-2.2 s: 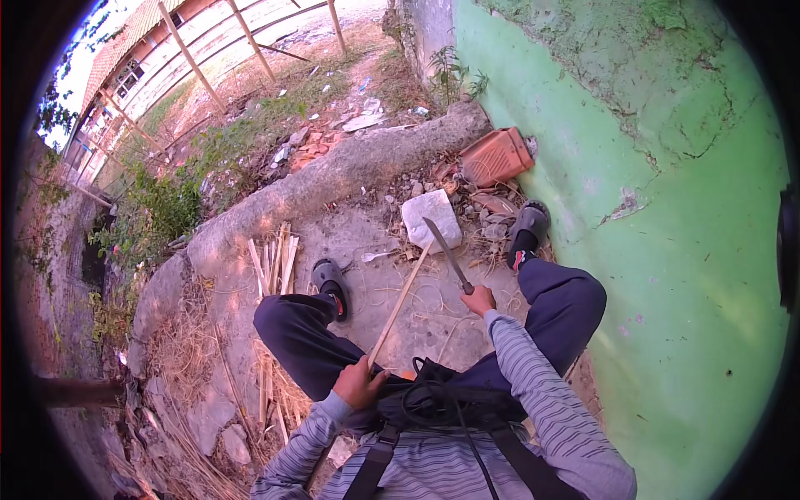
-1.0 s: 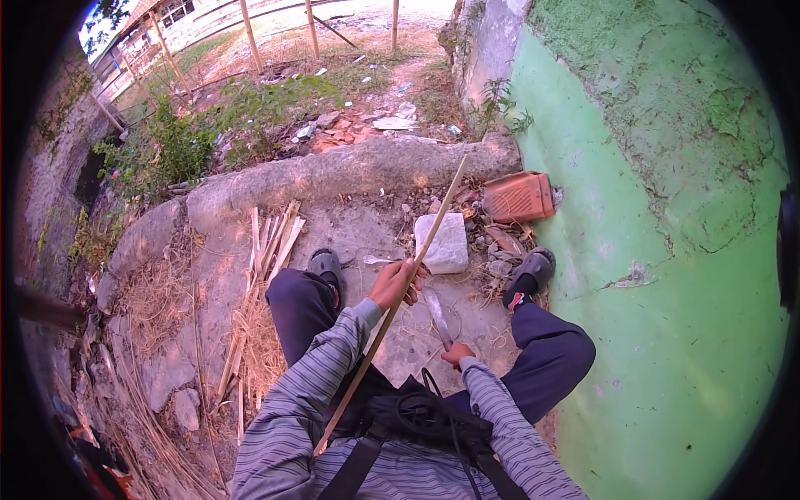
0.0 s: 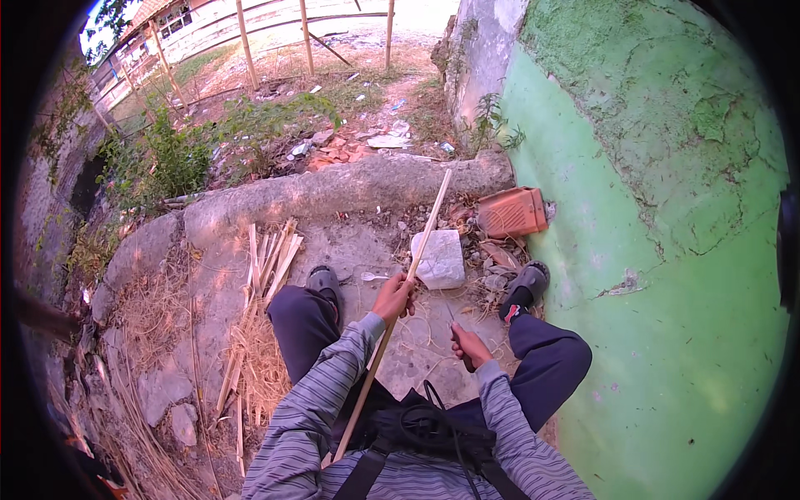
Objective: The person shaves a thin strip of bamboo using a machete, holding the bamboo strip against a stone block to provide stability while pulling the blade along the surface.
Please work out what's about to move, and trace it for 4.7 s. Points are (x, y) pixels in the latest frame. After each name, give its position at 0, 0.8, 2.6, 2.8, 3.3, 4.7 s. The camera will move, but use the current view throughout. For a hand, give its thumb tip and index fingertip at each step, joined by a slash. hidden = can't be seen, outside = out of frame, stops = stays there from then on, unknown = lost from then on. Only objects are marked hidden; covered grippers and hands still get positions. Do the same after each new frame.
thin bamboo strip: (396, 310) (410, 321) (422, 314) (423, 314) (420, 319) (406, 330)
machete: (455, 327) (419, 258) (404, 269) stops
left hand: (412, 279)/(416, 285) (438, 301)/(429, 302) (432, 294)/(432, 311) (430, 294)/(434, 314) (427, 295)/(424, 318) (427, 292)/(427, 318)
right hand: (453, 324)/(451, 341) (446, 304)/(459, 297) (440, 309)/(453, 310) stops

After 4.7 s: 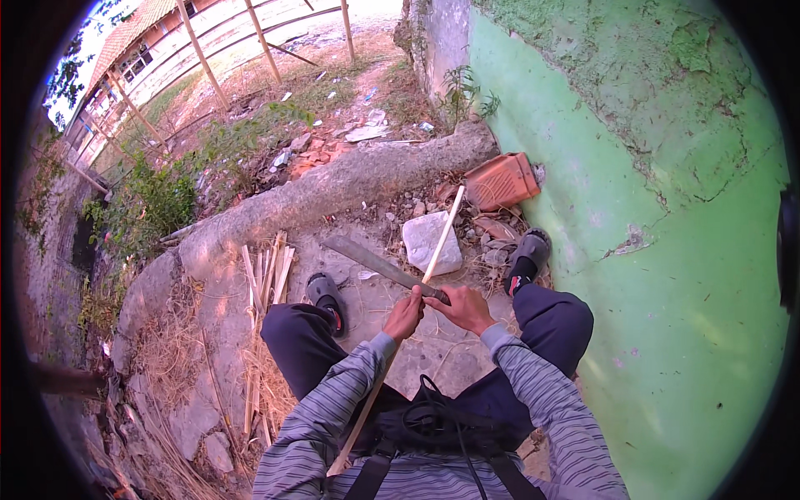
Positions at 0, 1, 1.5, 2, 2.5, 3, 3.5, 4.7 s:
machete: (388, 270) (391, 267) (386, 269) (388, 271) (385, 271) (402, 251) (404, 253) (390, 263)
left hand: (417, 285)/(423, 311) (424, 289)/(430, 306) (423, 289)/(430, 307) (420, 288)/(425, 310) (421, 288)/(427, 306) (424, 294)/(422, 314) (426, 325)/(416, 319) (411, 342)/(398, 337)

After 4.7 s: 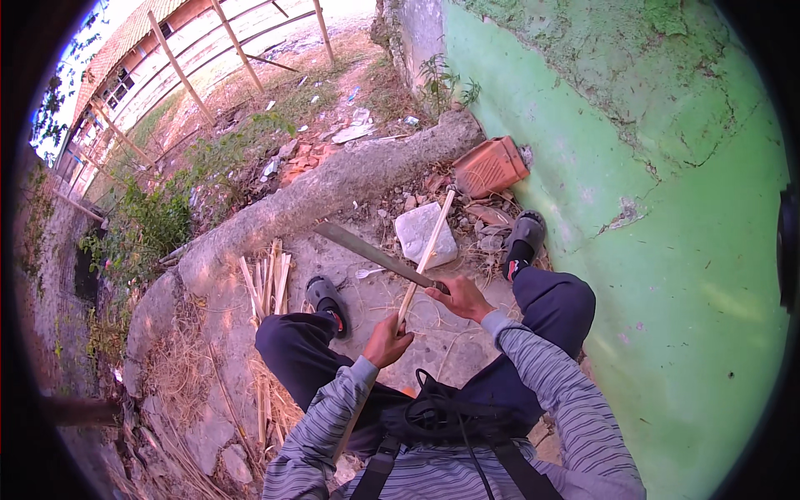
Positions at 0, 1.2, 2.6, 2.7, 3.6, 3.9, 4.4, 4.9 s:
thin bamboo strip: (395, 331) (382, 360) (384, 371) (380, 363) (387, 278) (392, 282) (379, 268) (166, 159)
machete: (382, 260) (402, 249) (424, 233) (414, 234) (444, 317) (447, 323) (453, 325) (440, 322)
left hand: (412, 337)/(397, 332) (397, 383)/(378, 379) (391, 409)/(374, 405) (391, 405)/(373, 402) (395, 258)/(400, 279) (397, 263)/(403, 287) (383, 257)/(403, 267) (167, 176)/(207, 173)
right hand: (428, 289)/(439, 286) (436, 283)/(448, 282) (446, 267)/(457, 268) (442, 271)/(454, 275) (464, 332)/(468, 323) stops

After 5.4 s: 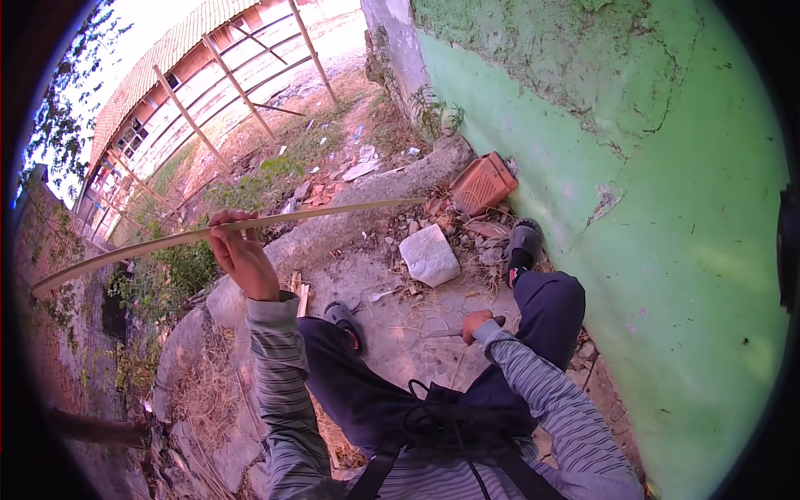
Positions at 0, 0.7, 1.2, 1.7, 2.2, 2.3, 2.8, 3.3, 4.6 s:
thin bamboo strip: (232, 226) (290, 298) (340, 336) (360, 343) (380, 335) (379, 326) (380, 293) (376, 266) (395, 286)
machete: (450, 332) (449, 274) (431, 263) (429, 273) (444, 255) (444, 252) (440, 202) (433, 203) (384, 310)
left hand: (214, 233)/(228, 218) (280, 302)/(296, 283) (335, 332)/(349, 314) (347, 361)/(360, 342) (353, 397)/(358, 372) (329, 393)/(345, 374) (313, 410)/(332, 401) (370, 336)/(376, 342) (398, 336)/(395, 336)
right hand: (469, 343)/(470, 333) (473, 305)/(491, 300) (416, 277)/(421, 282) (407, 293)/(417, 292) (415, 279)/(425, 277) (415, 274)/(425, 273) (411, 231)/(423, 226) (430, 240)/(433, 238) (423, 328)/(432, 320)

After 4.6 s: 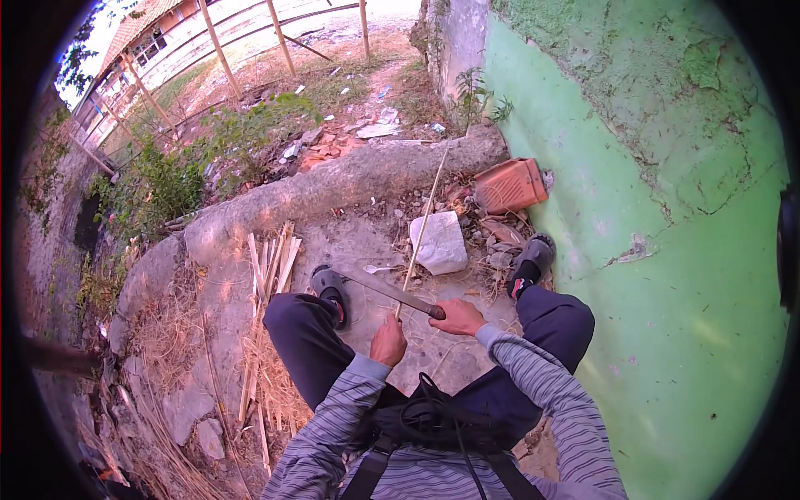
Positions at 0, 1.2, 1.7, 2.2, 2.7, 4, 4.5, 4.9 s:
thin bamboo strip: (410, 269) (430, 280) (425, 279) (422, 284) (417, 288) (416, 283) stops
machete: (391, 291) (393, 276) (390, 278) (397, 269) (379, 289) (372, 295) (370, 295) (385, 269)
left hand: (401, 323)/(396, 321) (402, 344)/(402, 345) (399, 343)/(404, 346) (393, 353)/(395, 354) (394, 351)/(395, 349) (388, 360)/(389, 358) (388, 357)/(388, 354) (383, 362)/(385, 360)

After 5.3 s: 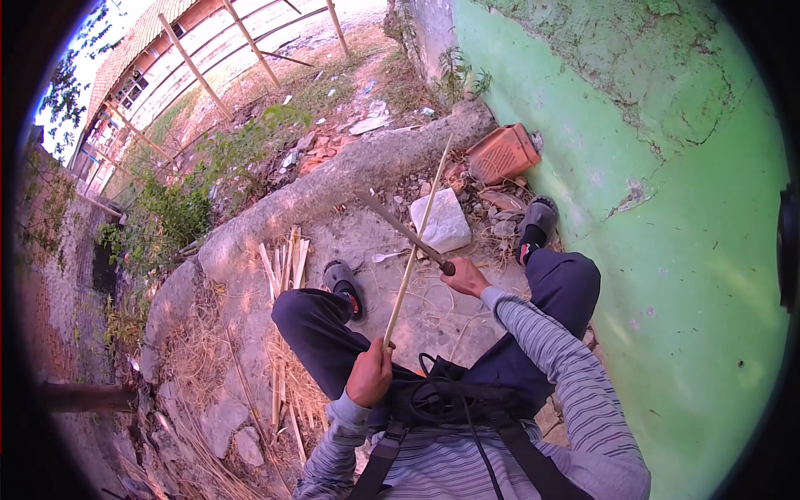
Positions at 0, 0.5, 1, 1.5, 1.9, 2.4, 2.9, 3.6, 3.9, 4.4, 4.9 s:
thin bamboo strip: (411, 260) (408, 256) (412, 253) (416, 267) (415, 261) (411, 249) (423, 230) (420, 233) (417, 231) (417, 241) (416, 248)
machete: (408, 232) (373, 266) (380, 259) (385, 253) (372, 278) (422, 227) (413, 203) (389, 219) (372, 257) (366, 279) (371, 266)
left hand: (389, 351)/(389, 348) (393, 340)/(393, 337) (399, 328)/(395, 323) (402, 341)/(397, 338) (399, 338)/(396, 334) (389, 343)/(389, 340) (396, 338)/(395, 327) (411, 296)/(414, 305) (409, 292)/(411, 305) (407, 300)/(405, 310) (403, 309)/(400, 317)
right hand: (440, 277)/(448, 275) (430, 294)/(432, 287) (431, 291)/(434, 286) (434, 286)/(437, 281) (429, 300)/(432, 294) (438, 262)/(447, 264) (414, 267)/(415, 268) (422, 271)/(426, 267) (427, 281)/(435, 275) (431, 284)/(434, 278) (431, 277)/(435, 274)

